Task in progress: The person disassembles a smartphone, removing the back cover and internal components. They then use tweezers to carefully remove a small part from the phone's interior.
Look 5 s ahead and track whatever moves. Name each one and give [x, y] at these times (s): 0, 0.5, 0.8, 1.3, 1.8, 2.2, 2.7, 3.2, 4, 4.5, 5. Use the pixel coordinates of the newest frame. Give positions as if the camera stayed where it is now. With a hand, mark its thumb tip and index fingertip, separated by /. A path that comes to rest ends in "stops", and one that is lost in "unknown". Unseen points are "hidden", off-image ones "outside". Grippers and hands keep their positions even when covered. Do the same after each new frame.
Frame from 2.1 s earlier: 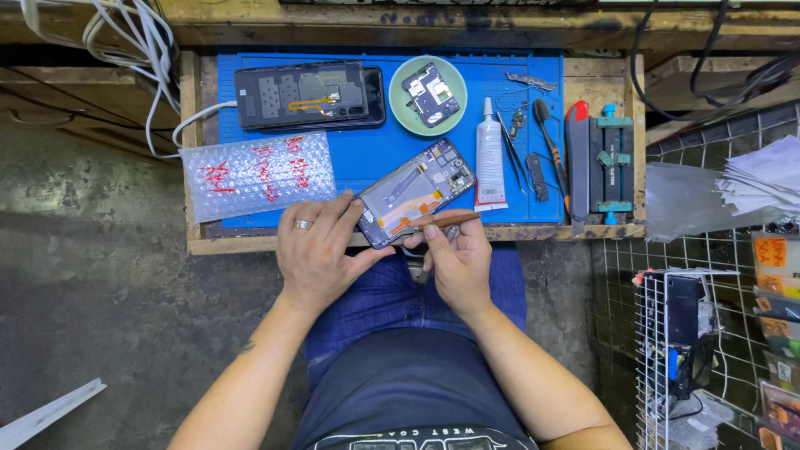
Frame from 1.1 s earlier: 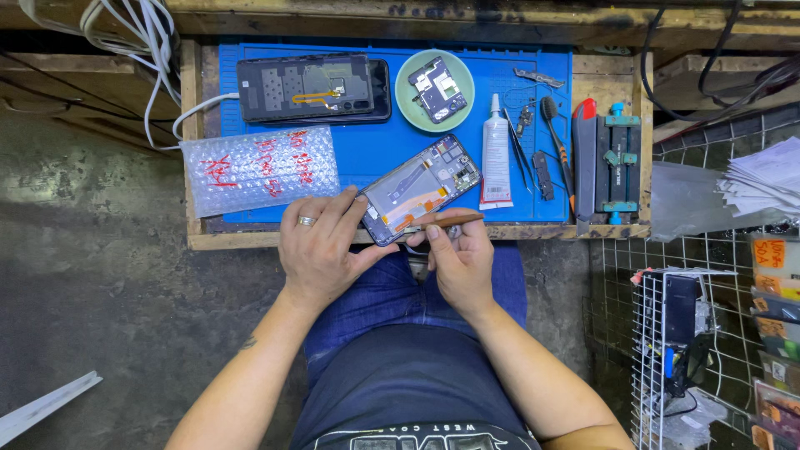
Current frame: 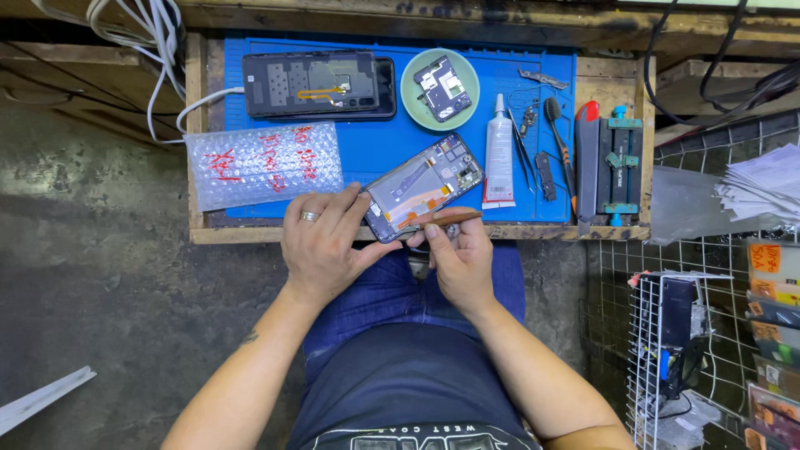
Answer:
right hand: [435, 226]/[436, 214] [428, 228]/[430, 215] [432, 231]/[435, 216] [425, 236]/[424, 226] [430, 232]/[434, 219] [427, 231]/[427, 220] [425, 232]/[425, 221] [422, 233]/[425, 222] [437, 228]/[440, 215] [421, 232]/[425, 219] [421, 233]/[424, 220]

